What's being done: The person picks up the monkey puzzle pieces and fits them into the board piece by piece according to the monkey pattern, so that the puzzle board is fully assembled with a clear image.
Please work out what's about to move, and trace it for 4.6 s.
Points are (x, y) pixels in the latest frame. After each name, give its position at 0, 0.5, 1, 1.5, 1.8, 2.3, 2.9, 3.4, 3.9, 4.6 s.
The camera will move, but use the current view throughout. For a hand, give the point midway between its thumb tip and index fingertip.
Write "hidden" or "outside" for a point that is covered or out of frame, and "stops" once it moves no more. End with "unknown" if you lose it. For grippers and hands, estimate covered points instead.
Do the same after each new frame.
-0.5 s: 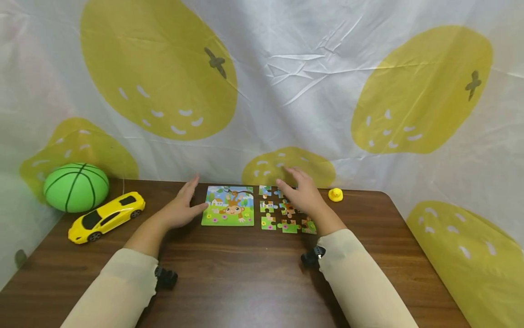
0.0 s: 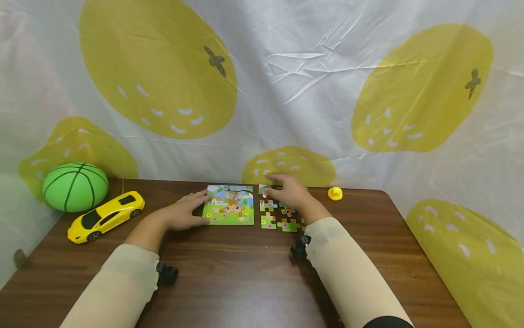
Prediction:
blue sky corner puzzle piece: (264, 190) (264, 189) (264, 189) (264, 188) (265, 187) (261, 187) (231, 188) (218, 191) (215, 191) (213, 190)
right hand: (268, 182) (265, 185) (267, 186) (267, 186) (266, 186) (263, 182) (234, 181) (225, 186) (220, 189) (220, 191)

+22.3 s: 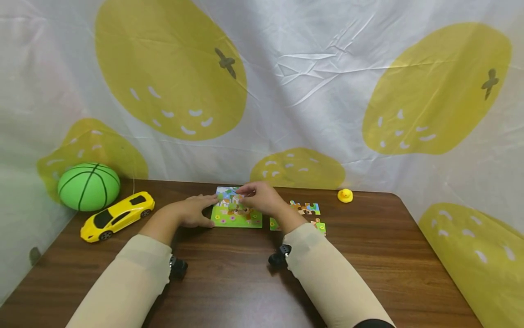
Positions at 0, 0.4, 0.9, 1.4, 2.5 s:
white house puzzle piece: (232, 200) (225, 201) (224, 205) stops
right hand: (242, 195) (233, 197) (231, 200) stops

